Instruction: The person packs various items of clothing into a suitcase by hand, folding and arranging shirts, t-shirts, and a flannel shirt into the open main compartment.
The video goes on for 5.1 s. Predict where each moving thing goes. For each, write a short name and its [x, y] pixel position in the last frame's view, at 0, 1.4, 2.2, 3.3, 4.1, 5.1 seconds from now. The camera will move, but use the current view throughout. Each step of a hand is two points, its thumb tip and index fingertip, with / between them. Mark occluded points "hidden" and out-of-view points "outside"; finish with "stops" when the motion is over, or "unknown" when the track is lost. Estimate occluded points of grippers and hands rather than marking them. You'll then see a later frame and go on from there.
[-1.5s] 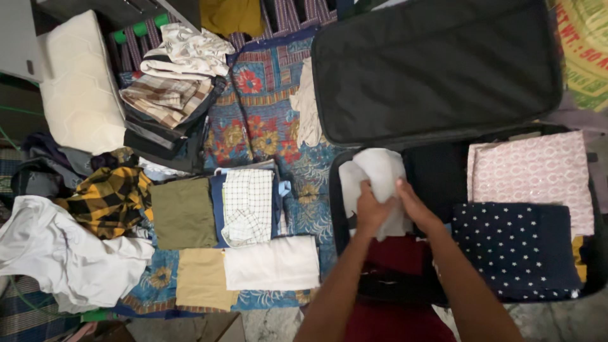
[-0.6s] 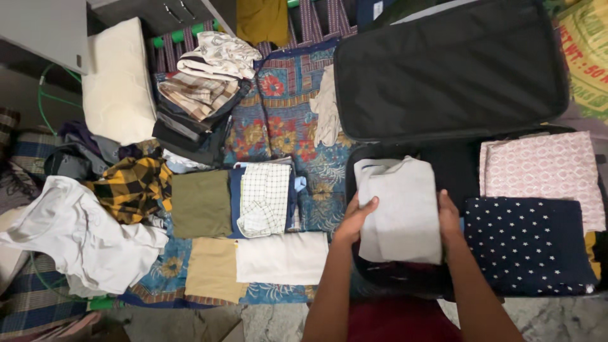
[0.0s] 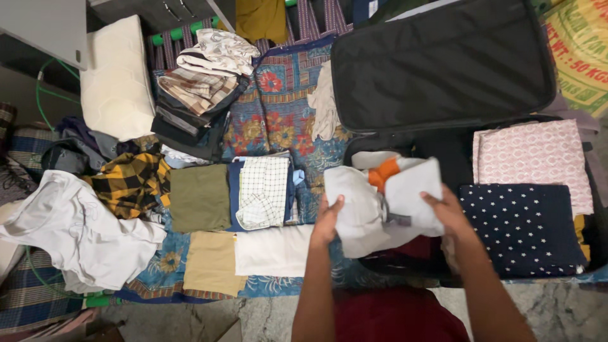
grey sweatshirt with orange and blue panels: [385, 204] [458, 189] [464, 185] [460, 192] [452, 180] [335, 197]
left hand: [342, 197]/[338, 187] [396, 218]/[394, 190] [395, 195]/[392, 177] [447, 194]/[444, 177] [424, 125]/[420, 121] [178, 161]/[180, 146]
right hand: [421, 192]/[424, 183] [569, 205]/[574, 203] [454, 205]/[462, 178] [471, 191]/[513, 181] [491, 181]/[489, 173] [471, 151]/[484, 140]

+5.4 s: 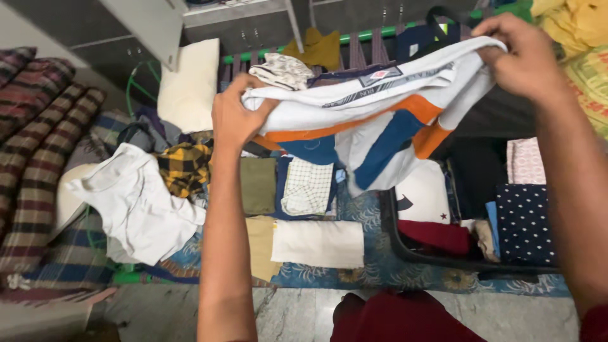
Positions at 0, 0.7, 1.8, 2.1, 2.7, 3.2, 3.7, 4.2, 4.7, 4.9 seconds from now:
grey sweatshirt with orange and blue panels: [371, 128] [279, 190] [169, 209] [148, 203] [125, 190] [159, 188] [153, 188] stops
left hand: [271, 100]/[259, 91] [128, 163]/[130, 167] [13, 238]/[16, 247] [3, 234]/[9, 244] outside/[5, 198] [87, 170]/[77, 163] [131, 177]/[114, 160] [198, 182]/[189, 159] [271, 198]/[269, 171] [289, 202]/[290, 173]
right hand: [484, 47]/[483, 40] [300, 82]/[309, 76] [87, 144]/[96, 136] [76, 145]/[80, 138] [34, 132]/[44, 131] [96, 153]/[90, 139] [148, 174]/[131, 158] [213, 185]/[196, 160] [290, 198]/[276, 173] [308, 207]/[300, 178]

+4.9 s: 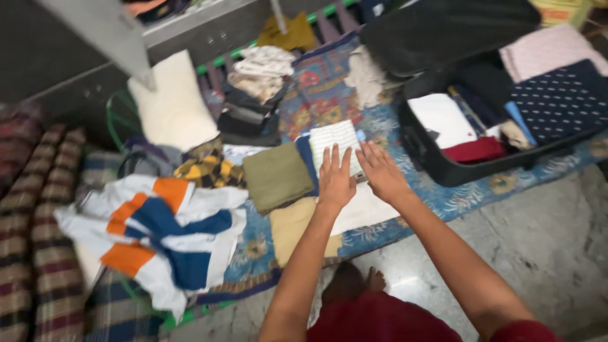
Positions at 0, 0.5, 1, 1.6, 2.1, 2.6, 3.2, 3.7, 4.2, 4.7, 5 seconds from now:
white and navy Champs jersey: [442, 119] [442, 119] [442, 119] [442, 119] [442, 119] [444, 112] [485, 115] [501, 106] [500, 83] [514, 87] [517, 91]
left hand: [353, 180]/[349, 148] [430, 163]/[434, 132] [475, 145]/[472, 119] [459, 148]/[453, 122] [449, 147]/[429, 141] [453, 143]/[445, 146] [441, 126]/[431, 137] [465, 113]/[469, 114] [474, 87]/[472, 85] [501, 80]/[487, 83] [492, 83]/[483, 79]
right hand: [373, 180]/[358, 151] [442, 175]/[440, 140] [485, 168]/[492, 128] [482, 153]/[490, 120] [470, 156]/[467, 129] [460, 135]/[459, 119] [494, 105]/[480, 114] [499, 102]/[481, 111] [484, 102]/[486, 85] [500, 76]/[481, 88] [501, 74]/[498, 79]

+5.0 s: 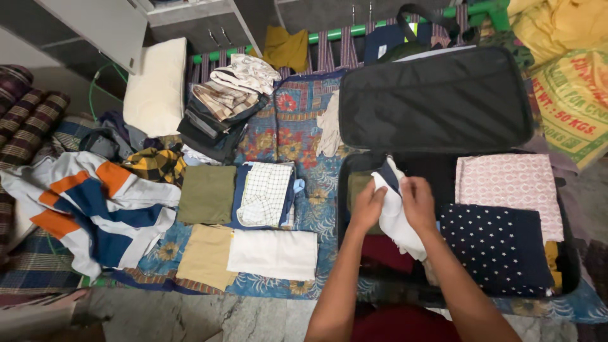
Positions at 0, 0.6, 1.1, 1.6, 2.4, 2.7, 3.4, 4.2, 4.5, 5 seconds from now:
white and navy Champs jersey: [397, 209] [380, 198] [346, 189] [265, 183] [172, 240] [156, 241] [107, 238] [84, 201] [123, 202] [123, 202]
left hand: [383, 189]/[383, 178] [341, 182]/[340, 182] [263, 157]/[258, 157] [56, 194]/[65, 182] outside outside outside outside outside [102, 210]/[93, 192]
right hand: [402, 180]/[405, 182] [402, 185]/[404, 185] [382, 157]/[392, 145] [276, 113]/[301, 114] [58, 178]/[78, 165] [7, 209]/[25, 196] outside outside [17, 179]/[5, 168] [118, 208]/[110, 190]

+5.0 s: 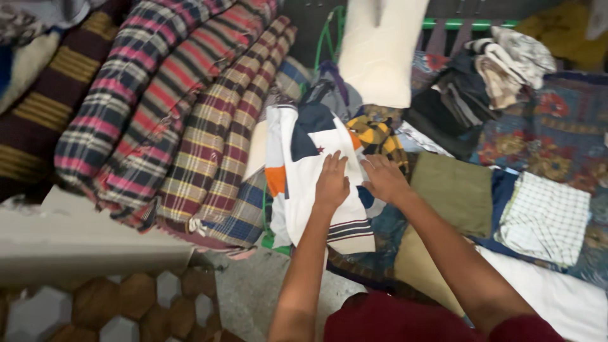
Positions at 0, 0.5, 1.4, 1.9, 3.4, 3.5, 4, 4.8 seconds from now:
left hand: [345, 180]/[346, 158] [407, 200]/[414, 175] [568, 295]/[591, 266] outside outside outside outside outside
right hand: [364, 184]/[362, 161] [424, 206]/[423, 180] [592, 310]/outside outside outside outside outside outside

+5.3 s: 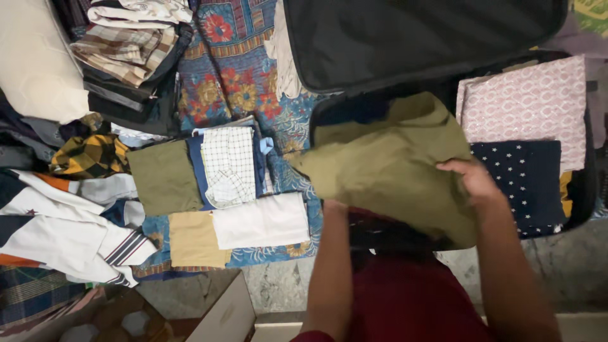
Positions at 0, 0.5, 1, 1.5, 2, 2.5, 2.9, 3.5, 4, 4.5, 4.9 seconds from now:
olive green button-up shirt: [394, 169] [389, 163] [406, 162] [395, 180] [379, 190] [353, 198] outside outside outside outside outside
left hand: [329, 162]/[345, 150] [375, 183]/[372, 162] [351, 173]/[314, 161] [396, 187]/[378, 151] [312, 178]/[307, 164] [201, 319]/[189, 282] outside outside outside outside outside
right hand: [444, 167]/[435, 159] [367, 212]/[390, 152] [472, 144]/[467, 126] [436, 146]/[431, 133] [467, 124]/[463, 102] [537, 74]/[525, 52] unknown

